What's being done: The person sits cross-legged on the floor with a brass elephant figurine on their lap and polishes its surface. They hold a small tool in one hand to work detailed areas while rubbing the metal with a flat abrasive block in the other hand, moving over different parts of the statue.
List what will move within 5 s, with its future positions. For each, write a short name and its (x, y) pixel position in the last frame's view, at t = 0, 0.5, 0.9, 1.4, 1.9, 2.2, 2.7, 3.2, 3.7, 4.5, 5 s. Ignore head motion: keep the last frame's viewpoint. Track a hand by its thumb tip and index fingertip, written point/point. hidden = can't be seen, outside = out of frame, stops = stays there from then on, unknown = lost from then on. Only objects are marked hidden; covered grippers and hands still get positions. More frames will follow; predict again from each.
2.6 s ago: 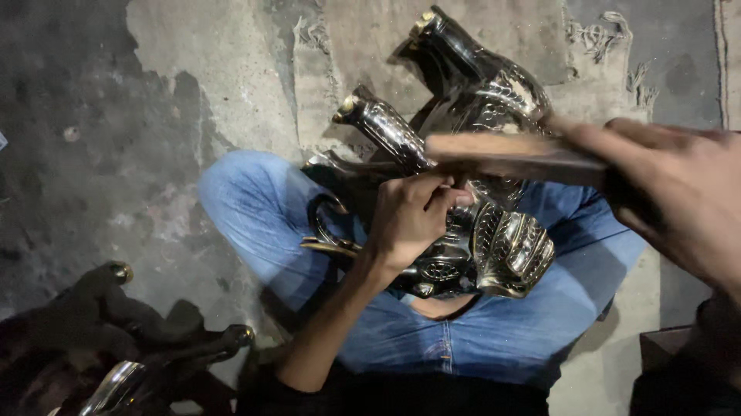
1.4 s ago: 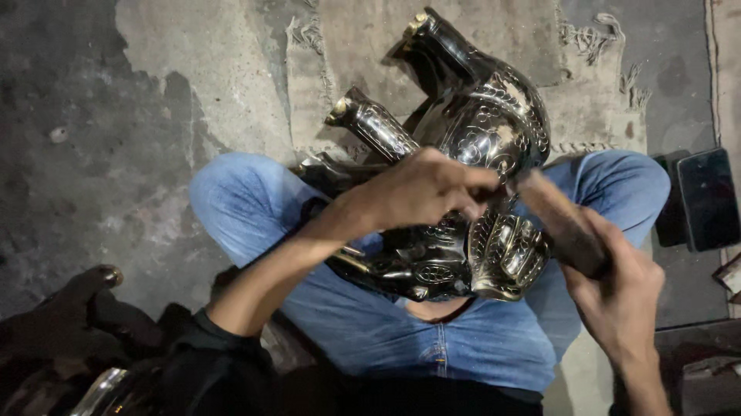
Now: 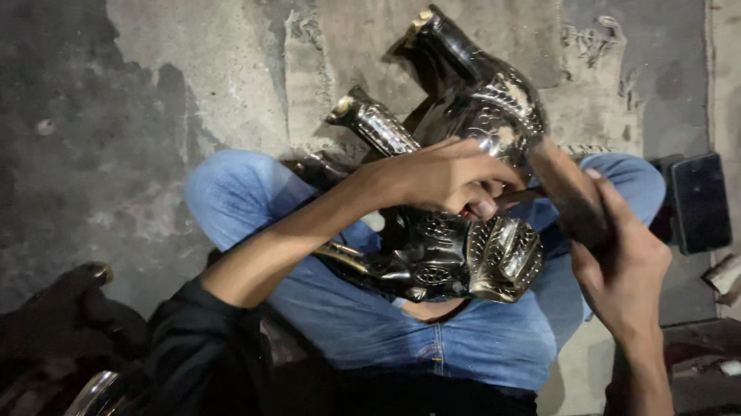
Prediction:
flat wooden block: (572, 194) (655, 150) (608, 177) (582, 157) (529, 132) (494, 112) (459, 142) (556, 73) (605, 154) (619, 188) (608, 189)
small metal chisel: (509, 199) (501, 184) (499, 183) (484, 179) (436, 192) (430, 189) (437, 179) (469, 174) (488, 179) (502, 179) (519, 193)
left hand: (491, 195)/(527, 180) (483, 201)/(503, 172) (480, 203)/(501, 172) (468, 196)/(479, 175) (443, 197)/(445, 191) (444, 196)/(444, 193) (443, 190)/(446, 186) (464, 186)/(466, 177) (475, 192)/(481, 176) (479, 208)/(508, 166) (492, 212)/(531, 184)
right hand: (566, 226)/(613, 182) (576, 203)/(629, 186) (566, 200)/(617, 124) (566, 198)/(600, 124) (516, 196)/(561, 101) (565, 142)/(547, 78) (541, 137)/(477, 103) (566, 137)/(573, 45) (593, 201)/(601, 140) (579, 218)/(605, 219) (582, 215)/(627, 189)

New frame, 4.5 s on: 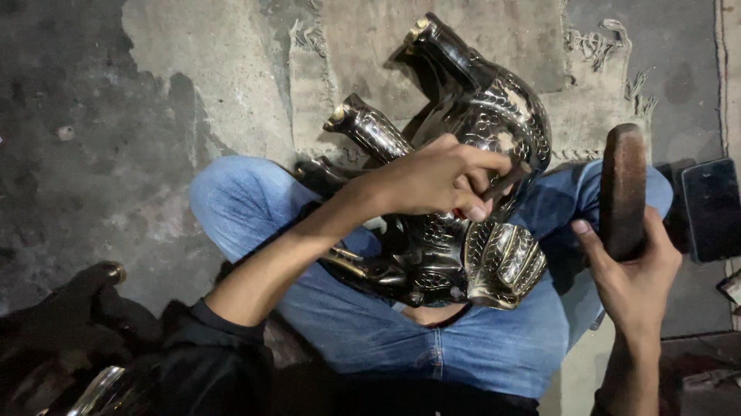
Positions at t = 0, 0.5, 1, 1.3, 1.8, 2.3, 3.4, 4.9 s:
flat wooden block: (624, 194) (612, 195) (575, 182) (569, 162) (539, 137) (508, 112) (444, 139) (649, 226)
small metal chisel: (502, 184) (520, 198) (510, 182) (509, 175) (483, 161) (442, 173) (442, 173) (521, 185)
left hand: (480, 213)/(509, 171) (493, 218)/(533, 190) (488, 199)/(510, 166) (490, 195)/(513, 156) (473, 184)/(481, 157) (456, 186)/(450, 178) (452, 183)/(451, 186) (491, 204)/(513, 192)
right hand: (584, 224)/(610, 225) (585, 221)/(631, 195) (573, 216)/(596, 163) (578, 190)/(602, 142) (575, 162)/(568, 107) (520, 164)/(533, 100) (505, 122)/(444, 74) (571, 234)/(629, 219)

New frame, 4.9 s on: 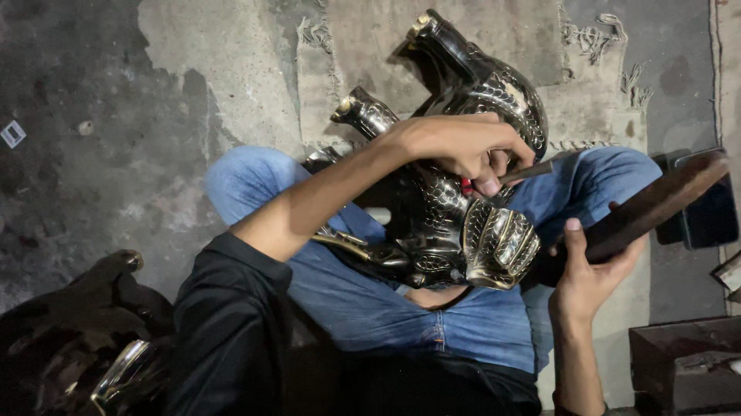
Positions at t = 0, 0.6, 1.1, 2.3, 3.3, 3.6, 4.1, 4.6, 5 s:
flat wooden block: (643, 214) (589, 184) (599, 163) (553, 71) (423, 119) (550, 64) (624, 163) (600, 193) (601, 174)
small metal chisel: (519, 174) (521, 181) (518, 168) (470, 137) (449, 155) (443, 130) (505, 158) (514, 163) (518, 166)
left hand: (490, 193)/(512, 182) (493, 195)/(519, 188) (490, 184)/(526, 154) (473, 158)/(469, 127) (465, 165)/(451, 169) (454, 150)/(453, 131) (485, 182)/(516, 143) (488, 180)/(519, 154) (485, 186)/(512, 168)
right hand: (568, 222)/(624, 208) (556, 214)/(614, 164) (560, 198)/(634, 137) (551, 114)/(536, 22) (485, 132)/(439, 79) (540, 125)/(573, 39) (561, 190)/(602, 166) (572, 190)/(642, 139) (556, 219)/(583, 164)

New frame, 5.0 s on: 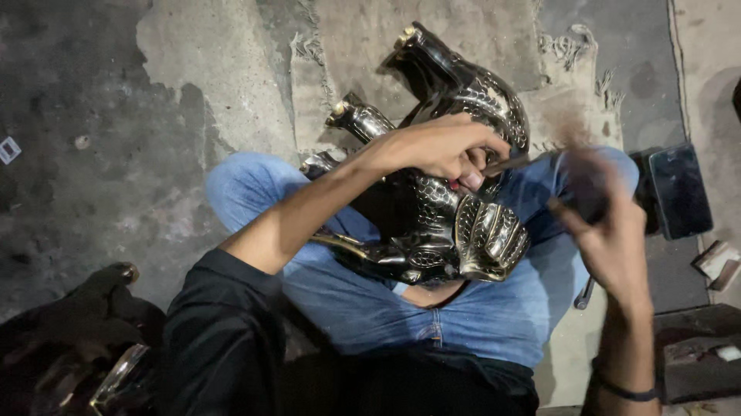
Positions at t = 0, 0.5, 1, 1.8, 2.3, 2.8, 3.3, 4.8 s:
flat wooden block: (581, 171) (602, 206) (627, 173) (588, 125) (586, 101) (521, 118) (497, 98) (595, 107)
small metal chisel: (504, 166) (502, 173) (487, 154) (491, 150) (485, 143) (468, 129) (449, 137) (473, 145)
left hand: (474, 187)/(498, 169) (471, 188)/(490, 179) (472, 173)/(490, 153) (466, 167)/(499, 134) (469, 163)/(493, 126) (459, 150)/(463, 131) (449, 150)/(446, 123) (464, 169)/(484, 135)
right hand: (543, 215)/(565, 162) (557, 233)/(600, 192) (569, 208)/(586, 204) (552, 184)/(591, 129) (545, 169)/(585, 112) (545, 161)/(550, 89) (536, 130)/(528, 77) (552, 178)/(582, 107)

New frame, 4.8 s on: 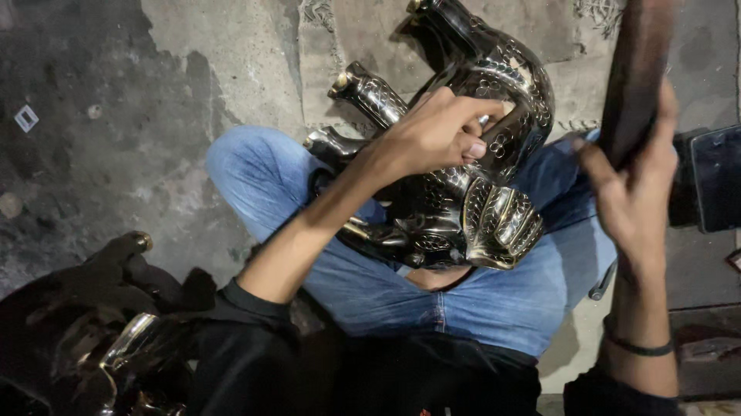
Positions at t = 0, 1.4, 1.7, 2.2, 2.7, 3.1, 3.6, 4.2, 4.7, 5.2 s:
flat wooden block: (634, 81) (676, 151) (621, 77) (502, 28) (581, 67) (594, 90) (649, 51) (662, 174) (657, 83) (446, 112)
small metal chisel: (491, 121) (454, 118) (457, 113) (456, 116) (468, 116) (486, 114) (489, 110) (441, 149) (442, 168) (435, 161)
left hand: (479, 148)/(504, 111) (459, 142)/(458, 115) (460, 135)/(460, 113) (460, 132)/(454, 118) (472, 132)/(477, 106) (476, 134)/(493, 101) (478, 137)/(488, 104) (458, 170)/(450, 160) (446, 175)/(448, 173) (444, 171)/(444, 171)
right hand: (576, 161)/(619, 80) (595, 190)/(644, 175) (571, 131)/(604, 117) (548, 91)/(547, 15) (560, 127)/(599, 58) (571, 145)/(604, 108) (580, 120)/(596, 59) (577, 173)/(597, 167) (568, 148)/(611, 136) (549, 107)/(551, 67)

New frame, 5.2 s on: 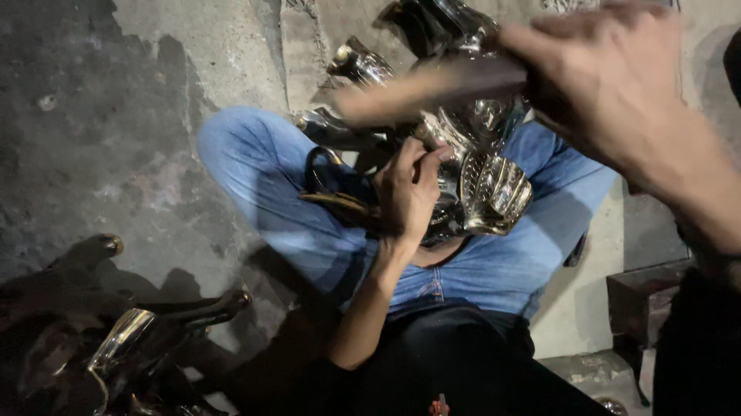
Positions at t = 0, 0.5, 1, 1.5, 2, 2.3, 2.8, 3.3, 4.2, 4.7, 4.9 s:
flat wooden block: (438, 90) (448, 97) (555, 81) (551, 145) (642, 190) (631, 208) (623, 238) (529, 199) (635, 123) (620, 82) (454, 125)
small metal chisel: (426, 141) (436, 135) (466, 133) (479, 151) (497, 168) (497, 176) (497, 183) (487, 184) (433, 142) (432, 152) (438, 155)
left hand: (435, 150)/(435, 150) (440, 144)/(442, 136) (451, 148)/(459, 125) (471, 162)/(484, 153) (465, 168)/(505, 157) (467, 161)/(520, 167) (473, 175)/(514, 181) (478, 171)/(506, 180) (441, 151)/(444, 145) (431, 157)/(442, 153) (430, 157)/(442, 156)
right hand: (532, 82)/(535, 43) (523, 88)/(513, 58) (581, 120)/(606, 106) (564, 182)/(590, 129) (564, 210)/(653, 195) (546, 222)/(584, 197) (548, 232)/(636, 226) (531, 235)/(585, 206) (561, 169)/(609, 148) (591, 130)/(579, 84) (557, 127)/(519, 71)

